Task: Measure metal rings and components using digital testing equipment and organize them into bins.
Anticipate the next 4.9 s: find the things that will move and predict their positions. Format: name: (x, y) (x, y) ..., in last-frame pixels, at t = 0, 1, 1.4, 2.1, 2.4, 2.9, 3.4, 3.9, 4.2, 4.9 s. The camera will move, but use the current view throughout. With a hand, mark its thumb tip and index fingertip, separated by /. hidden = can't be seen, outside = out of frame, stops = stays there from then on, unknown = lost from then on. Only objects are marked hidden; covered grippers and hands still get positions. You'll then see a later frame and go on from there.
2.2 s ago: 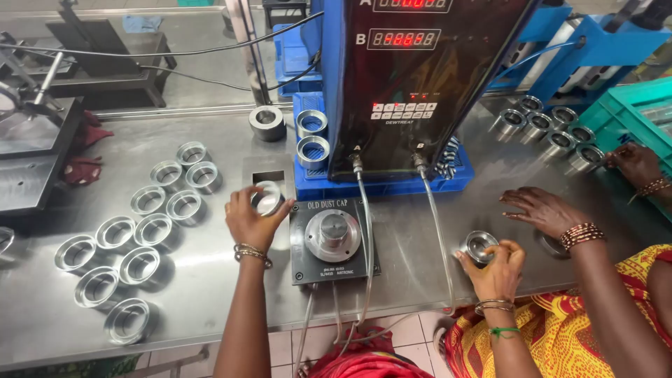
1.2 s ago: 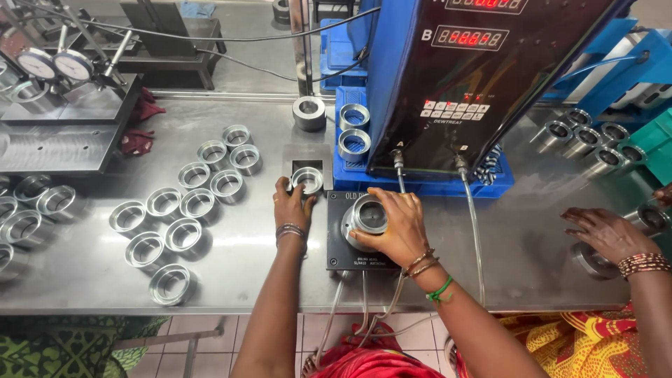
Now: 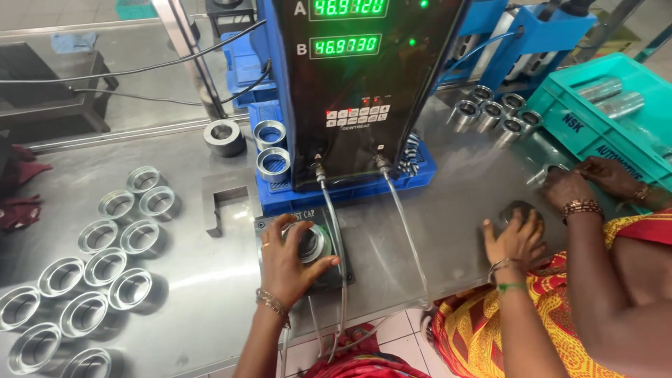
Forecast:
shiny steel ring: (306, 243) (307, 253) (281, 246) (172, 294) stops
shiny steel ring: hidden hidden (468, 229) (471, 254) (468, 254) (427, 262) (420, 256) (311, 253) (299, 255) (306, 254)
left hand: (338, 261)/(308, 225) (319, 283)/(310, 234) (309, 264)/(277, 230) (221, 284)/(205, 273) (293, 251)/(289, 243) (302, 240)/(301, 237) (295, 239)/(295, 236) (255, 242)/(280, 236) (248, 244)/(275, 237) (323, 273)/(307, 236)
right hand: (485, 223)/(515, 209) (416, 261)/(429, 238) (423, 255)/(435, 240) (455, 264)/(479, 237) (451, 262)/(473, 238) (421, 279)/(424, 243) (405, 268)/(423, 236) (301, 274)/(311, 225) (287, 279)/(290, 231) (416, 263)/(429, 242)

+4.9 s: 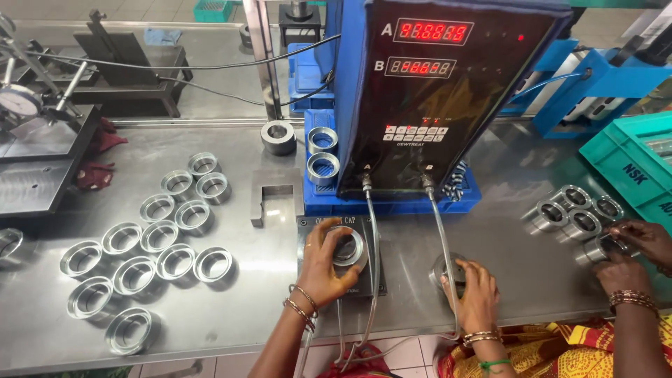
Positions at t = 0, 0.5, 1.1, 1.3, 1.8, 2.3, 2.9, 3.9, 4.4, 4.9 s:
shiny steel ring: (345, 248) (349, 242) (347, 231) (345, 235) (340, 242) (342, 240) (343, 241) (346, 233) stops
left hand: (357, 270)/(348, 231) (362, 264)/(342, 221) (365, 253)/(342, 217) (362, 253)/(341, 221) (363, 259)/(333, 219) (346, 238)/(332, 218) (351, 263)/(338, 218) (359, 255)/(340, 211) stops

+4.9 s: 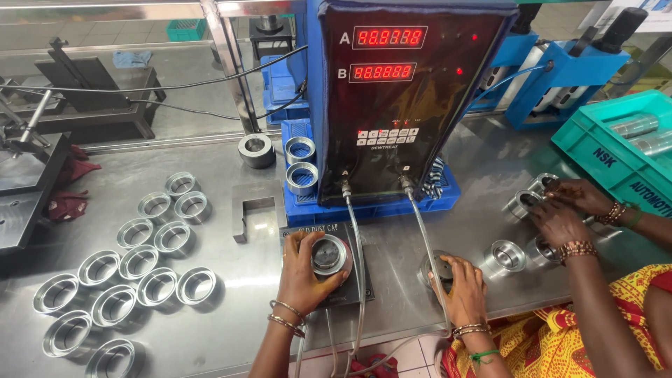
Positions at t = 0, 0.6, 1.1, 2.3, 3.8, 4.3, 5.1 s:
shiny steel ring: (505, 257) (505, 257) (505, 257) (505, 257) (500, 248) (454, 265) (445, 260)
right hand: (430, 277)/(444, 257) (430, 277)/(442, 256) (430, 275)/(442, 255) (429, 274)/(441, 254) (477, 258)/(517, 237) (440, 277)/(466, 247) (434, 272)/(453, 238)

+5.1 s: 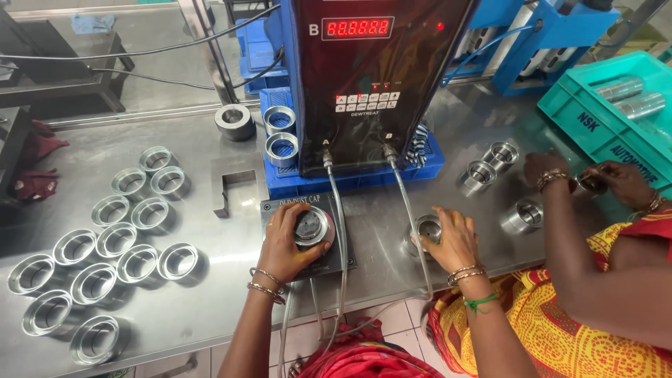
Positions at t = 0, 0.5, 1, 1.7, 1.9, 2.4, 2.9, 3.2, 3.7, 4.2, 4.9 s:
shiny steel ring: (309, 226) (300, 230) (227, 219) (241, 215) (241, 208) (240, 186) (243, 191) (238, 217) (216, 225) (174, 240) (174, 240)
shiny steel ring: (426, 229) (422, 234) (440, 240) (318, 224) (319, 225) (312, 218) (312, 218) (312, 218) (312, 218) (312, 218) (299, 230)
shiny steel ring: (524, 215) (524, 215) (524, 215) (524, 215) (524, 215) (524, 215) (496, 218) (485, 219) (483, 216) (434, 234) (437, 217)
left hand: (327, 246)/(306, 207) (325, 247)/(303, 208) (263, 219)/(236, 209) (260, 233)/(247, 220) (260, 226)/(243, 211) (261, 207)/(244, 198) (266, 208)/(250, 197) (262, 227)/(247, 224) (239, 230)/(221, 232) (302, 203)/(287, 190) (314, 251)/(289, 207)
right hand: (416, 241)/(435, 207) (403, 253)/(415, 224) (419, 247)/(447, 226) (300, 248)/(316, 216) (300, 248)/(317, 218) (431, 209)/(446, 194) (475, 220)/(502, 205) (466, 223)/(487, 210) (461, 219)/(487, 200) (422, 247)/(438, 216) (414, 223)/(432, 194)

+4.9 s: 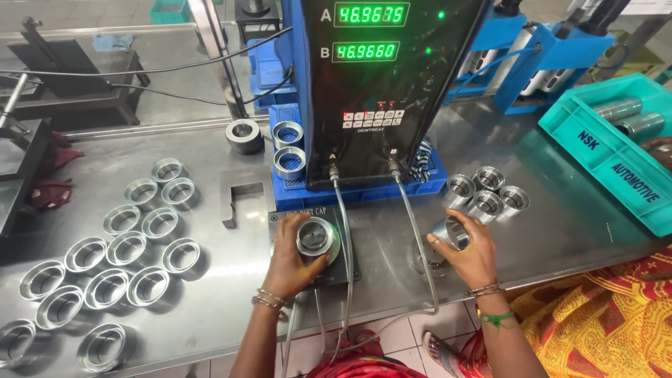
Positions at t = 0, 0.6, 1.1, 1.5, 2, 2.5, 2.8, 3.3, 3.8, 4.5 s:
shiny steel ring: (314, 237) (277, 199) (269, 233) (265, 216) (254, 202) (246, 251) (217, 256) (204, 244) (192, 253) (192, 253)
shiny steel ring: (453, 233) (334, 221) (330, 233) (330, 233) (330, 233) (330, 233) (330, 233) (330, 233) (334, 238) (260, 219)
shiny steel ring: (484, 207) (484, 207) (484, 207) (497, 219) (479, 240) (453, 257) (459, 261) (457, 257) (482, 249) (334, 237)
left hand: (328, 259)/(306, 214) (305, 213)/(270, 185) (287, 247)/(271, 235) (278, 233)/(261, 221) (270, 221)/(253, 210) (267, 257)/(242, 259) (236, 264)/(207, 262) (221, 242)/(202, 236) (349, 261)/(331, 219) (286, 222)/(259, 216)
right hand: (429, 238)/(448, 211) (319, 237)/(328, 196) (374, 204)/(388, 185) (472, 237)/(498, 220) (459, 248)/(487, 226) (434, 270)/(456, 240) (452, 289)/(446, 250) (435, 274)/(444, 240) (462, 257)/(491, 231) (321, 261)/(334, 216)

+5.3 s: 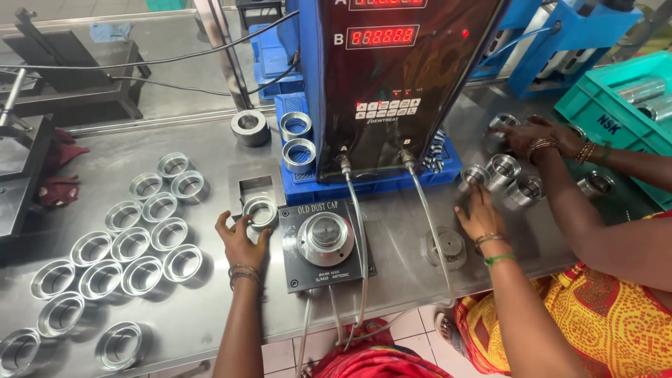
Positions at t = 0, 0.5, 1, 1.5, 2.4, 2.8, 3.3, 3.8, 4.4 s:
shiny steel ring: (259, 212) (255, 191) (224, 257) (206, 264) (178, 265) stops
shiny steel ring: (326, 231) (326, 231) (326, 231) (326, 231) (329, 246) (245, 206) (268, 224) (265, 210) (255, 231)
shiny steel ring: (472, 177) (479, 222) (437, 235) (448, 248) (448, 230) (327, 236) stops
shiny steel ring: (526, 190) (526, 190) (526, 190) (526, 190) (526, 190) (526, 190) (526, 190) (534, 211) (490, 248)
left hand: (270, 232)/(252, 218) (266, 211)/(250, 198) (250, 261)/(221, 260) (233, 267)/(203, 275) (349, 266)/(327, 220) (276, 212)/(241, 193) (284, 241)/(270, 224) (279, 229)/(261, 212) (276, 237)/(255, 235)
right hand: (455, 208)/(474, 182) (459, 229)/(487, 205) (421, 248)/(441, 216) (436, 271)/(445, 229) (424, 240)/(455, 205) (312, 261)/(323, 208) (406, 212)/(425, 185) (500, 231)/(532, 210) (468, 252)/(499, 231)

